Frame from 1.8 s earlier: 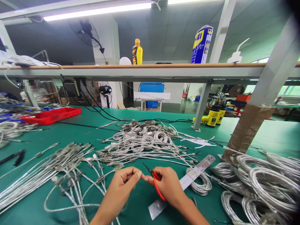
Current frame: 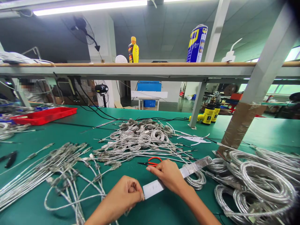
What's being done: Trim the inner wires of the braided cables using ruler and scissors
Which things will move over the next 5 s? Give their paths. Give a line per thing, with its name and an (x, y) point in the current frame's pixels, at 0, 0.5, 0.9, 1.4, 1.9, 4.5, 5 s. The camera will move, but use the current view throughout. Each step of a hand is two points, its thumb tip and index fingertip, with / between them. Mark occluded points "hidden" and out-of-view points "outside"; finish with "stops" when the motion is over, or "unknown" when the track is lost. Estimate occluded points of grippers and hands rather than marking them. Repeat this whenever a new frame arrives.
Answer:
silver braided cable: (141, 196) (141, 198) (142, 195) (145, 189) (144, 200) hidden hidden
left hand: (142, 195)/(144, 201) (145, 199)/(146, 205) (147, 194)/(146, 196) (149, 186)/(145, 190) (144, 198)/(146, 205) unknown
right hand: (148, 165)/(162, 179) (148, 166)/(165, 175) (150, 164)/(163, 178) (157, 155)/(164, 171) (151, 162)/(164, 175) (156, 166)/(158, 173) (156, 166)/(158, 172)

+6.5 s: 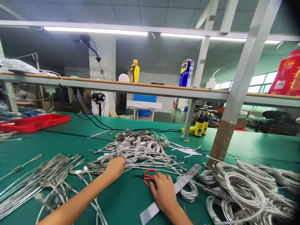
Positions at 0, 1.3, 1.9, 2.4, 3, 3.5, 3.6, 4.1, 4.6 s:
silver braided cable: hidden (138, 204) (149, 187) (148, 198) (151, 203) (145, 202) (144, 203) (142, 207) (140, 211)
left hand: (128, 166)/(126, 164) (121, 200)/(124, 194) (152, 185)/(150, 191) (150, 202)/(151, 204) (153, 189)/(155, 196) (152, 184)/(152, 190) (151, 184)/(152, 190) (148, 181)/(149, 183) (147, 178)/(149, 180)
right hand: (154, 181)/(152, 182) (154, 173)/(148, 179) (153, 182)/(150, 197) (150, 188)/(148, 199) (155, 181)/(146, 186) (148, 191)/(143, 192) (147, 192)/(143, 196) (145, 198)/(142, 202) (142, 205)/(140, 208)

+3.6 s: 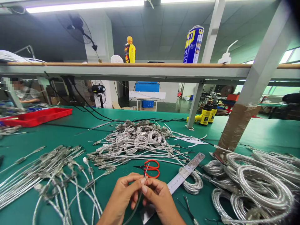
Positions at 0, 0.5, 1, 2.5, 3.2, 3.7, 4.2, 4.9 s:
silver braided cable: (139, 199) (136, 203) (134, 208) (136, 212) (135, 208) stops
left hand: (147, 179)/(149, 184) (144, 175)/(146, 177) (142, 172)/(145, 174) (150, 180)/(153, 189) (144, 175)/(147, 179) (143, 177)/(145, 177) (144, 176)/(145, 178) (144, 175)/(149, 179)
right hand: (142, 187)/(139, 190) (139, 195)/(137, 197) (136, 201)/(136, 203) (151, 172)/(150, 172) (137, 193)/(139, 194) (135, 197)/(135, 198) (136, 197)/(135, 198) (146, 184)/(144, 177)

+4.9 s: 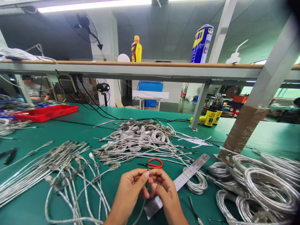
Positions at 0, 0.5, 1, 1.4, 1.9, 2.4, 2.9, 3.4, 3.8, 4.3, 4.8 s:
red-handled scissors: (153, 165) (153, 165) (153, 165) (153, 165) (152, 173) (157, 178) (157, 187) (158, 187) (159, 187) (159, 188) (158, 177)
silver braided cable: (143, 204) (145, 205) (145, 207) (143, 202) (143, 202) (138, 198) (137, 199) (138, 199) (138, 199) (138, 199) (142, 199)
left hand: (150, 172)/(155, 176) (154, 176)/(157, 184) (153, 175)/(154, 187) (154, 175)/(154, 184) (154, 175)/(155, 184) (147, 169)/(149, 175) (146, 168)/(148, 174) (146, 169)/(149, 174) stops
right hand: (152, 181)/(150, 174) (153, 174)/(151, 178) (153, 172)/(152, 178) (158, 167)/(154, 169) (162, 177)/(153, 171) (151, 180)/(152, 177) (148, 190)/(160, 190) (148, 187)/(162, 189) (149, 185)/(163, 190) (148, 184)/(163, 190) (154, 173)/(161, 180)

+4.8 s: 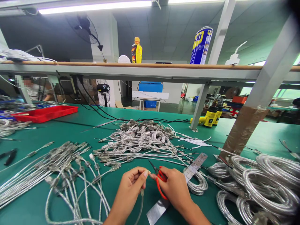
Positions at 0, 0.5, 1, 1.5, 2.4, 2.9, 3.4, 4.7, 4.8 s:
red-handled scissors: (158, 178) (154, 172) stops
steel ruler: (182, 182) (182, 182) (182, 182) (182, 183) (189, 177) stops
silver braided cable: (142, 200) (146, 200) (145, 200) (139, 203) (141, 219) stops
left hand: (149, 170)/(151, 176) (152, 173)/(154, 180) (150, 171)/(150, 178) (153, 179)/(153, 188) (156, 195)/(159, 205) (156, 198)/(159, 206) (155, 196)/(157, 205) (155, 191)/(151, 198) (154, 191)/(151, 198)
right hand: (155, 174)/(161, 181) (155, 169)/(150, 173) (152, 173)/(153, 178) (151, 188)/(162, 198) (160, 166)/(173, 180) (160, 166)/(173, 181) (161, 166)/(172, 182) stops

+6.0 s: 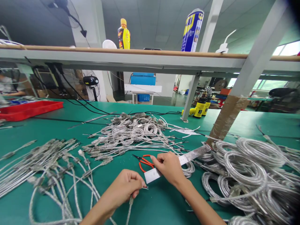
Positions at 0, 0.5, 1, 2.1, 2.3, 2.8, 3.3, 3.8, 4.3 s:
steel ruler: (179, 162) (178, 162) (179, 162) (171, 167) (171, 167) (171, 167) (171, 167) (174, 164) (175, 166)
silver braided cable: (130, 206) (130, 207) (137, 202) (134, 193) (133, 195) (132, 200) (130, 202) (129, 199) (127, 198)
left hand: (145, 183)/(147, 189) (145, 185)/(148, 192) (146, 175)/(146, 184) (141, 163)/(143, 167) (142, 164)/(146, 169) (145, 167)/(148, 169) (146, 168)/(147, 173) (145, 166)/(148, 172) (142, 163)/(144, 168)
right hand: (153, 155)/(161, 168) (152, 157)/(163, 168) (155, 157)/(162, 168) (134, 183)/(135, 185) (135, 189)/(132, 192) (133, 196)/(130, 194) (132, 197)/(132, 196) (150, 163)/(147, 165) (155, 169)/(153, 170)

